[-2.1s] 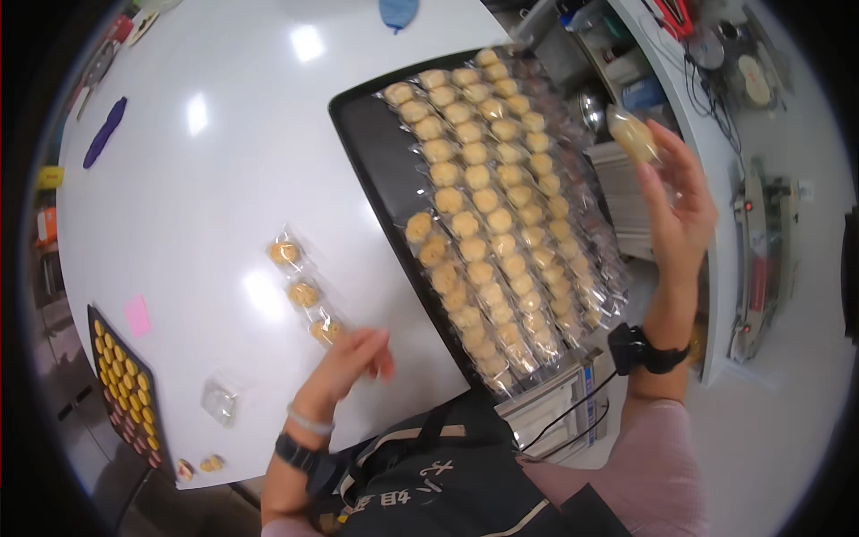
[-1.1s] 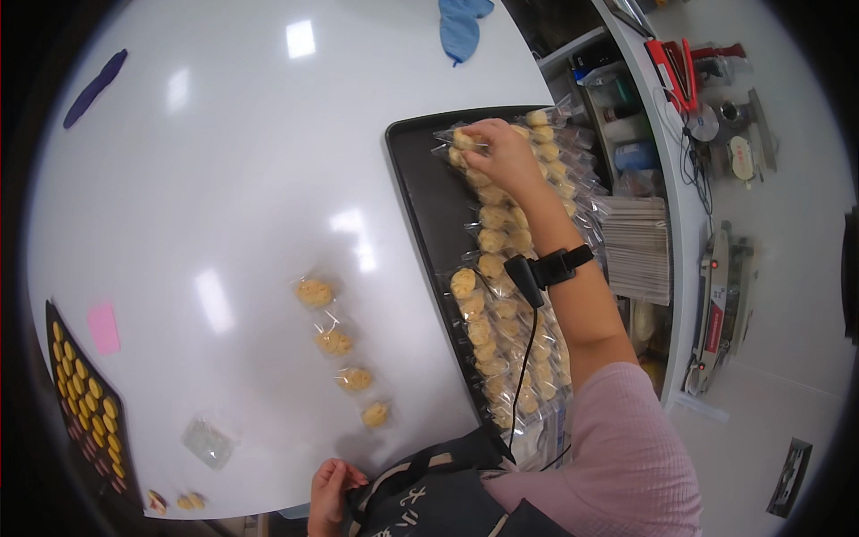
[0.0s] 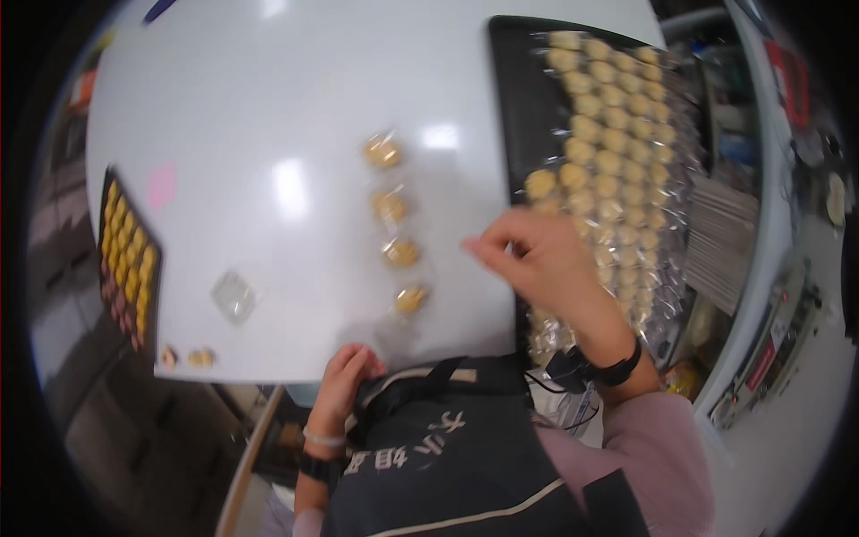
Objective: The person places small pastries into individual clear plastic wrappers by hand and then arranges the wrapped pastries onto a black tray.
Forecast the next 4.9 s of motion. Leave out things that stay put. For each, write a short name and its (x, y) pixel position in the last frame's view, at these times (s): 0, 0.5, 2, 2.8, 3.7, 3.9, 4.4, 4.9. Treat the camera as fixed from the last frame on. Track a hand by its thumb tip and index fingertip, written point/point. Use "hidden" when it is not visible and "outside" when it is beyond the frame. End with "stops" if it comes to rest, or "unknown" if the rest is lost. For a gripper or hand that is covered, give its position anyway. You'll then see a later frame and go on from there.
partly eaten peach: (169, 357) (169, 357) (175, 385) (149, 498) outside hidden hidden hidden
left hand: (363, 351)/(371, 355) (323, 385)/(332, 385) (189, 379)/(176, 358) (162, 498)/(133, 451) outside outside outside outside
right hand: (479, 243)/(492, 243) (301, 365)/(312, 355) (202, 399)/(182, 381) (168, 478)/(134, 470) outside outside outside outside

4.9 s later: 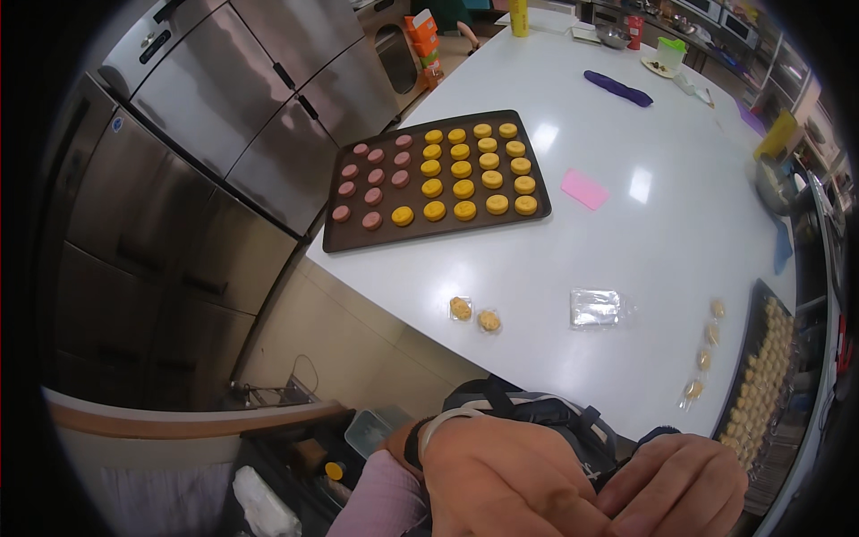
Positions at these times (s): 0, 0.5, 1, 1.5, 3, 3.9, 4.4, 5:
partly eaten peach: hidden (447, 300) (418, 279) stops
clear plastic wrapper: hidden hidden hidden (622, 313) hidden (574, 277) (499, 349) (514, 325)
left hand: outside (436, 345)/(457, 263) (434, 288)/(403, 262) (397, 298)/(380, 292) (507, 338)/(518, 325) (473, 326)/(482, 352) (534, 342)/(532, 355) (507, 335)/(514, 346)
right hand: outside (581, 326)/(596, 276) (637, 322)/(638, 326) (637, 315)/(638, 313) (667, 290)/(661, 287) (592, 268)/(584, 265) (538, 309)/(522, 319) (521, 334)/(514, 307)

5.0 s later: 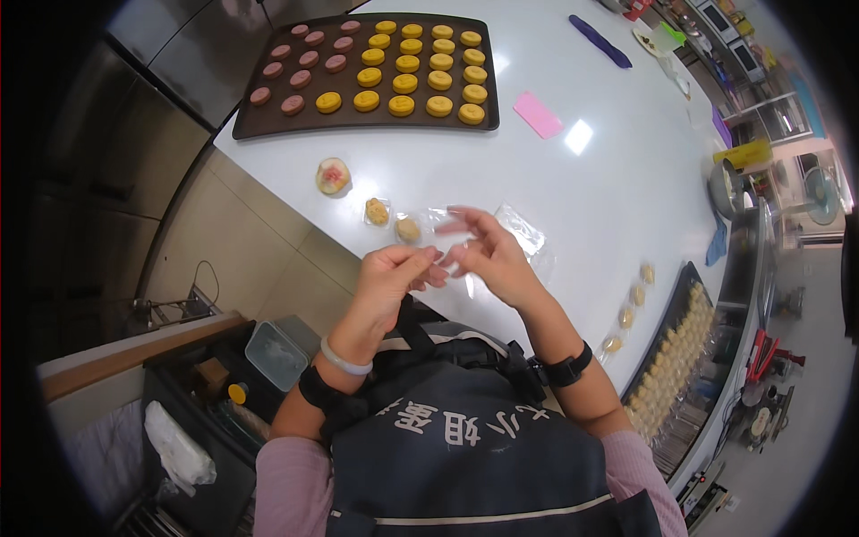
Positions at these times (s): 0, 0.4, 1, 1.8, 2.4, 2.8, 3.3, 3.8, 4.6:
small pale yellow pastry: (408, 230) (408, 230) (408, 229) (431, 239) (430, 240) (450, 229) (490, 220) (505, 235) (545, 278)
clear plastic wrapper: (443, 239) (409, 256) (348, 288) (401, 226) (407, 223) (397, 221) (432, 204) (455, 208) (538, 238)
left hand: (433, 250)/(439, 264) (404, 265)/(412, 261) (356, 281)/(359, 271) (398, 230)/(413, 226) (400, 228)/(415, 224) (386, 217)/(396, 214) (425, 196)/(440, 197) (452, 202)/(462, 202) (539, 257)/(543, 248)
right hand: (452, 251)/(446, 218) (429, 268)/(428, 243) (399, 244)/(424, 219) (443, 246)/(443, 236) (438, 257)/(437, 235) (456, 245)/(462, 221) (493, 240)/(508, 217) (505, 258)/(523, 236) (541, 300)/(569, 282)

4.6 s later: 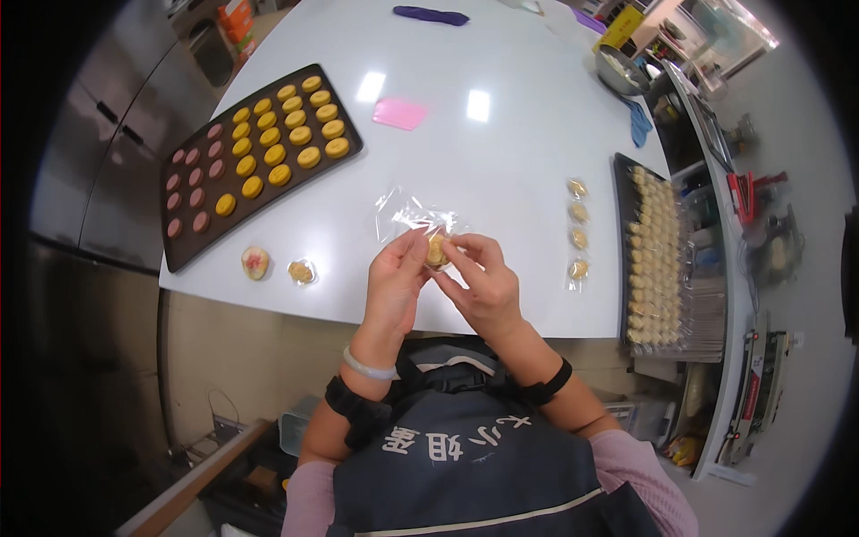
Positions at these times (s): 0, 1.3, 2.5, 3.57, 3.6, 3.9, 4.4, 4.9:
small pale yellow pastry: (436, 251) (639, 218) hidden hidden hidden hidden hidden hidden
clear plastic wrapper: (409, 222) (639, 218) hidden hidden hidden hidden hidden hidden
clear plastic wrapper: hidden hidden (436, 232) (490, 240) (495, 240) (412, 231) (308, 259) (282, 334)
crinkled clear plastic sleeve: hidden hidden (428, 229) (461, 240) stops
left hand: (419, 237)/(428, 226) (493, 289)/(494, 291) (425, 268)/(416, 237) (402, 257)/(396, 237) (400, 255)/(394, 235) (401, 240)/(395, 218) (311, 265)/(323, 264) (274, 336)/(281, 331)
right hand: (444, 271)/(453, 242) (634, 223)/(633, 217) (446, 235)/(455, 239) (508, 240)/(511, 244) (512, 237)/(515, 241) (439, 221)/(441, 219) (329, 267)/(322, 246) (313, 285)/(303, 258)

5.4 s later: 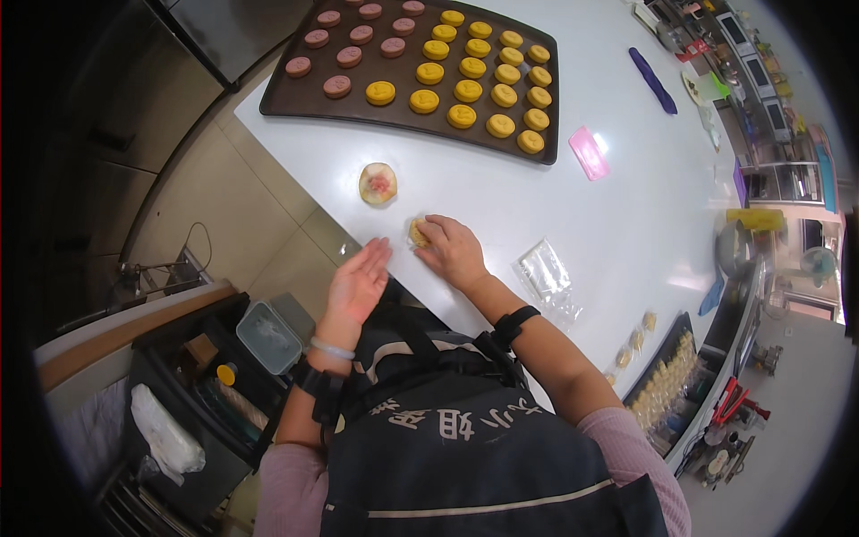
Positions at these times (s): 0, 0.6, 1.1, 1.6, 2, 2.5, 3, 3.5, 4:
small pale yellow pastry: (420, 234) (436, 233) (471, 252) (485, 274) (525, 297) (584, 341) (622, 364) (635, 370) (631, 379)
clear plastic wrapper: (362, 251) (377, 235) (410, 227) (435, 231) (480, 256) (559, 292) (618, 337) (633, 342) (628, 359)
left hand: (363, 249)/(374, 241) (372, 235)/(378, 231) (392, 224)/(407, 222) (421, 234)/(437, 235) (473, 251)/(479, 261) (560, 305)/(557, 297) (613, 334)/(607, 329) (627, 344)/(621, 338) (620, 353)/(616, 352)
right hand: (421, 252)/(425, 225) (435, 252)/(434, 223) (468, 269)/(476, 236) (477, 289)/(493, 258) (509, 308)/(534, 285) (559, 344)/(591, 334) (604, 372)/(630, 368) (618, 374)/(642, 371) (621, 391)/(642, 376)

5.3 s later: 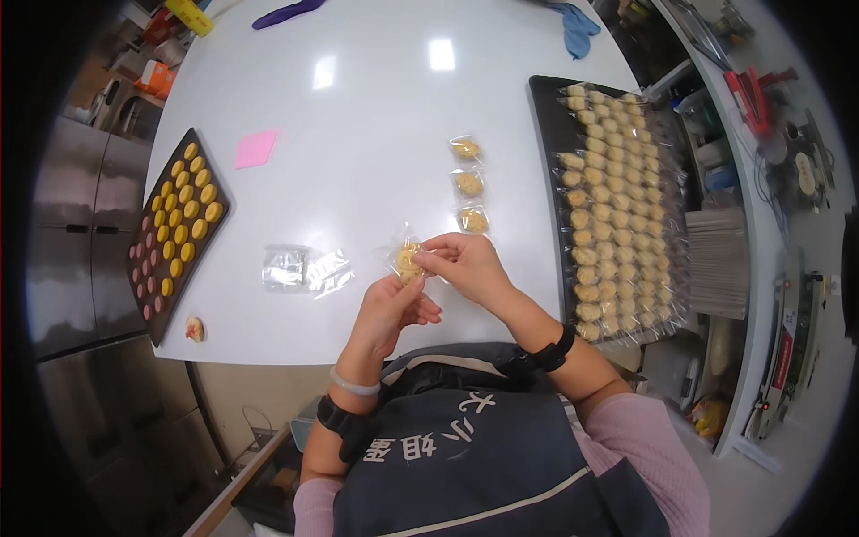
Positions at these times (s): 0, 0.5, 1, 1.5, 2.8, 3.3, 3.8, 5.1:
small pale yellow pastry: (409, 260) (418, 245) (432, 228) (587, 138) hidden hidden hidden hidden
clear plastic wrapper: (407, 251) (415, 239) (431, 222) (585, 138) hidden hidden hidden hidden
wrapped golden pastry: (472, 220) (472, 220) (472, 220) (472, 220) (471, 191) (492, 189) (555, 146) (569, 137)
left hand: (418, 277)/(429, 284) (433, 267)/(440, 275) (449, 241)/(457, 260) (428, 247)/(433, 254) (482, 188)/(480, 188) (504, 183)/(498, 180) (515, 191)/(507, 159) (458, 166)/(463, 153)
right hand: (420, 261)/(421, 249) (436, 256)/(434, 239) (450, 233)/(447, 222) (594, 139)/(596, 129) (541, 171)/(550, 152) (572, 177)/(577, 165) (545, 154)/(557, 133) (549, 146)/(565, 128)

